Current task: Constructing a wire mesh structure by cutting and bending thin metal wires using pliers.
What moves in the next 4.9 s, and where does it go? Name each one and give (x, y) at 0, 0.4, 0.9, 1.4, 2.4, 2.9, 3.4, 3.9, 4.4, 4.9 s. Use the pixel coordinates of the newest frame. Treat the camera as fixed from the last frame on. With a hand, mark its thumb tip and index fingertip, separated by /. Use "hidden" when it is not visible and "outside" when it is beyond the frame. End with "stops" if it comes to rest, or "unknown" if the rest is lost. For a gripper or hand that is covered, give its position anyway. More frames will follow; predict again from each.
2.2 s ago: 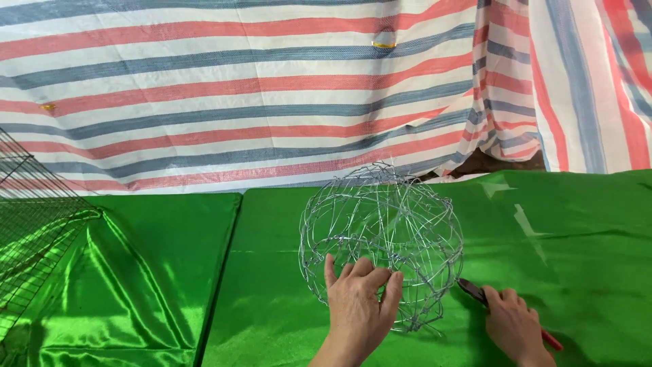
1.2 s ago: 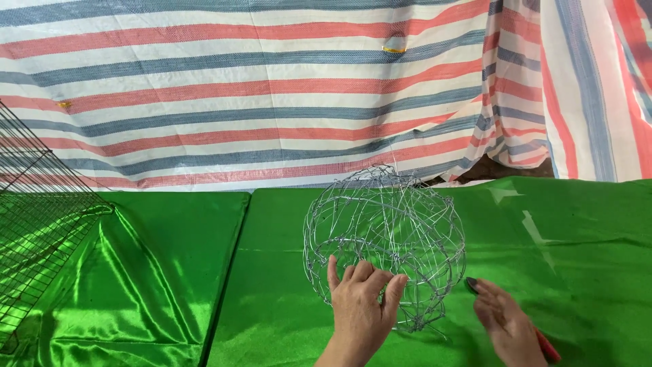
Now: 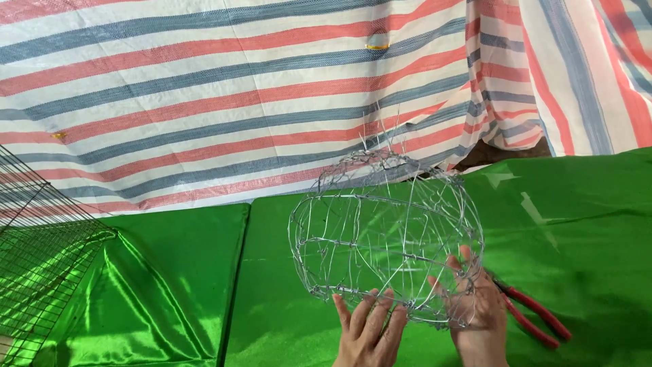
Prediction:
round silver wire mesh structure: (385, 240) (381, 221) (358, 228) (351, 224) (352, 207) (350, 204) (340, 206) (337, 211) (349, 212) (353, 215)
left hand: (403, 312)/(404, 308) (383, 320)/(385, 309) (310, 297)/(279, 266) (321, 283)/(292, 259) (320, 245)/(289, 226) (320, 239)/(288, 222) (312, 244)/(279, 229) (309, 255)/(278, 238) (321, 260)/(289, 242) (329, 267)/(293, 250)
right hand: (472, 278)/(470, 262) (464, 253)/(465, 241) (441, 243)/(434, 255) (425, 231)/(419, 229) (405, 245)/(414, 227) (397, 250)/(399, 228) (410, 307)/(410, 287) (413, 306)/(415, 302) stops

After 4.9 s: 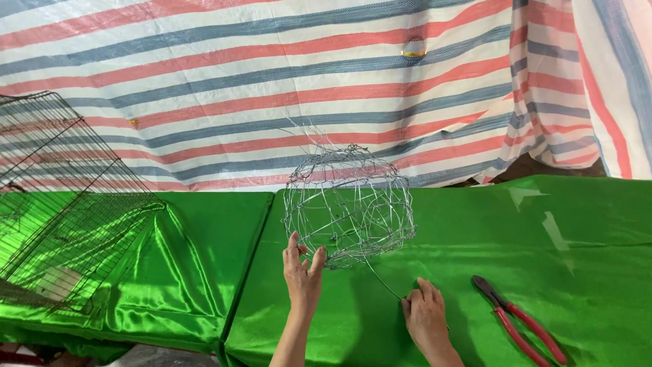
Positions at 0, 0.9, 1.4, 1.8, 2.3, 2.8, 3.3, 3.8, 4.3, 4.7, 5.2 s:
round silver wire mesh structure: (349, 207) (353, 208) (336, 228) (321, 232) (308, 228) (329, 226) (339, 225) (342, 225) (341, 222) (339, 221) (334, 217)
left hand: (321, 250)/(294, 232) (326, 253)/(309, 245) (291, 258)/(285, 254) (270, 268)/(266, 265) (268, 261)/(260, 260) (294, 259)/(283, 256) (317, 267)/(303, 261) (324, 269)/(306, 253) (319, 268)/(308, 252) (310, 270)/(300, 248) (331, 266)/(320, 248)

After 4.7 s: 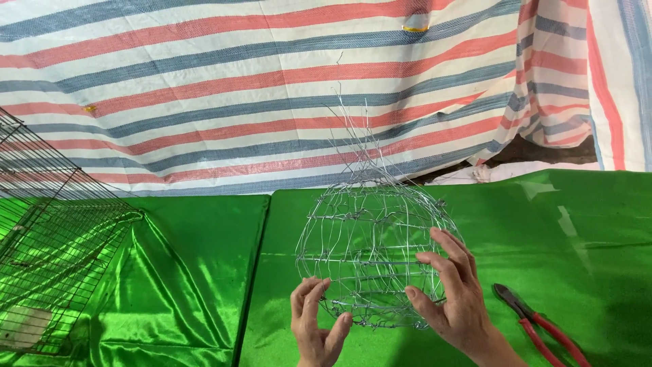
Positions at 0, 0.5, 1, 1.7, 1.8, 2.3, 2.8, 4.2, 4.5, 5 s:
round silver wire mesh structure: (377, 253) (375, 253) (372, 242) (357, 239) (354, 239) (353, 232) (357, 225) (349, 233) (357, 252) (364, 260)
red-handled cutting pliers: (537, 325) (537, 325) (537, 325) (536, 322) (536, 321) (544, 316) (539, 317) (560, 348) stops
single thin silver wire strand: (439, 330) (439, 330) (439, 330) (439, 330) (439, 330) (439, 330) (439, 330) (572, 256) (582, 283) (556, 289)
left hand: (347, 314)/(329, 282) (378, 314)/(363, 294) (369, 286)/(363, 269) (335, 284)/(337, 270) (334, 284)/(336, 271) (338, 274)/(341, 261) (340, 264)/(346, 251) (347, 288)/(356, 275) (349, 310)/(366, 306) (366, 331)/(370, 335)
right hand: (408, 288)/(418, 257) (403, 285)/(413, 255) (478, 272)/(493, 241) (526, 339)/(539, 318) (526, 336)/(538, 316) (534, 327)/(544, 316) (528, 324)/(544, 302) (555, 299)/(546, 295) (513, 304)/(507, 298) (472, 308)/(471, 299)

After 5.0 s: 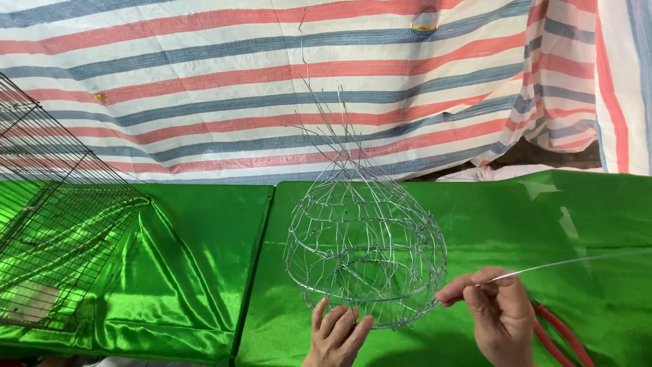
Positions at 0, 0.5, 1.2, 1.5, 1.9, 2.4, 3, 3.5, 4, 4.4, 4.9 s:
round silver wire mesh structure: (366, 248) (361, 257) (360, 261) (388, 251) (398, 227) (403, 234) (402, 239) (404, 235) (406, 229) (409, 221) (410, 220)
single thin silver wire strand: (550, 265) (482, 232) (443, 207) (460, 188) (506, 196) (518, 209) (513, 221) (521, 213) (528, 207) (541, 192) (552, 188)
left hand: (365, 316)/(369, 319) (360, 331)/(361, 326) (363, 356)/(362, 329) (348, 306)/(363, 301) (362, 293)/(382, 283) (359, 306)/(381, 291) (338, 302)/(332, 282) (357, 297)/(350, 276) (362, 293)/(347, 270) (378, 297)/(358, 262) (376, 279)/(374, 274)
right hand: (469, 292)/(469, 282) (439, 280)/(434, 277) (432, 268)/(428, 268) (445, 261)/(439, 262) (455, 260)/(450, 254) (462, 281)/(457, 275) (465, 280)/(460, 278) (468, 276)/(463, 274) (474, 255)/(469, 253) (480, 237)/(473, 236) (482, 234)/(476, 232)

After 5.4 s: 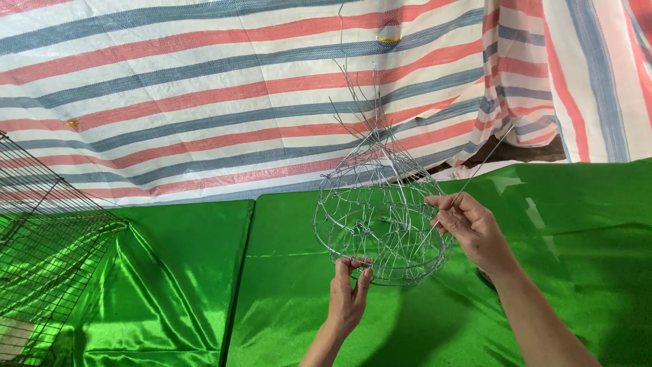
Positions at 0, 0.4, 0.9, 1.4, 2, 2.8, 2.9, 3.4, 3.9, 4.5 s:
round silver wire mesh structure: (382, 212) (375, 202) (375, 200) (373, 199) (372, 190) (378, 195) (378, 195) (380, 202) stops
single thin silver wire strand: (486, 160) (502, 169) (522, 161) (507, 123) (508, 186) (486, 194) (486, 193) (494, 190) (428, 213) (534, 234)
left hand: (367, 271)/(363, 265) (366, 252)/(356, 249) (368, 249)/(358, 246) (365, 246)/(356, 240) (357, 227)/(344, 218) (361, 238)/(351, 230) (361, 239)/(352, 232) (367, 254)/(357, 245) stops
right hand: (443, 218)/(439, 214) (452, 207)/(450, 203) (432, 207)/(429, 198) (431, 205)/(427, 197) (442, 237)/(440, 231) (427, 267)/(420, 261) (427, 266)/(420, 260) (423, 279)/(417, 275) (408, 316)/(405, 308) (434, 292)/(428, 284)

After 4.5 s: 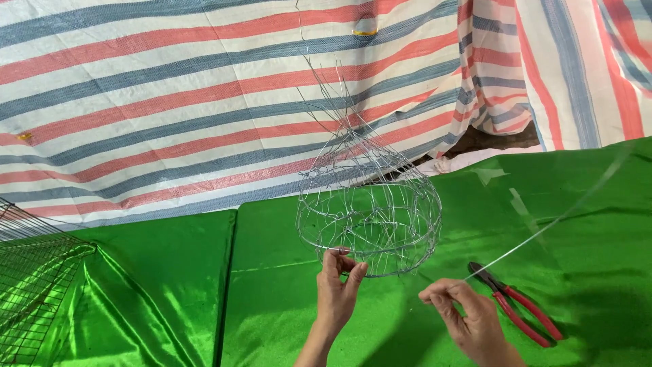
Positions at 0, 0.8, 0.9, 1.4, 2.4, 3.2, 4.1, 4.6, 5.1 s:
single thin silver wire strand: (534, 236) (467, 155) (475, 120) (382, 140) (363, 159) (381, 183) (393, 176) stops
left hand: (362, 265)/(350, 255) (361, 259)/(349, 250) (361, 260)/(349, 250) (362, 257)/(347, 245) (374, 280)/(378, 295) (366, 321)/(363, 332) (363, 298)/(369, 287) (360, 306)/(368, 295) (359, 321)/(366, 308)
right hand: (435, 301)/(428, 293) (406, 208)/(403, 201) (408, 201)/(404, 194) (372, 217)/(368, 216) (377, 224)/(367, 203) (383, 228)/(380, 213) (384, 237)/(385, 207) (384, 237)/(387, 209) (392, 238)/(402, 195)

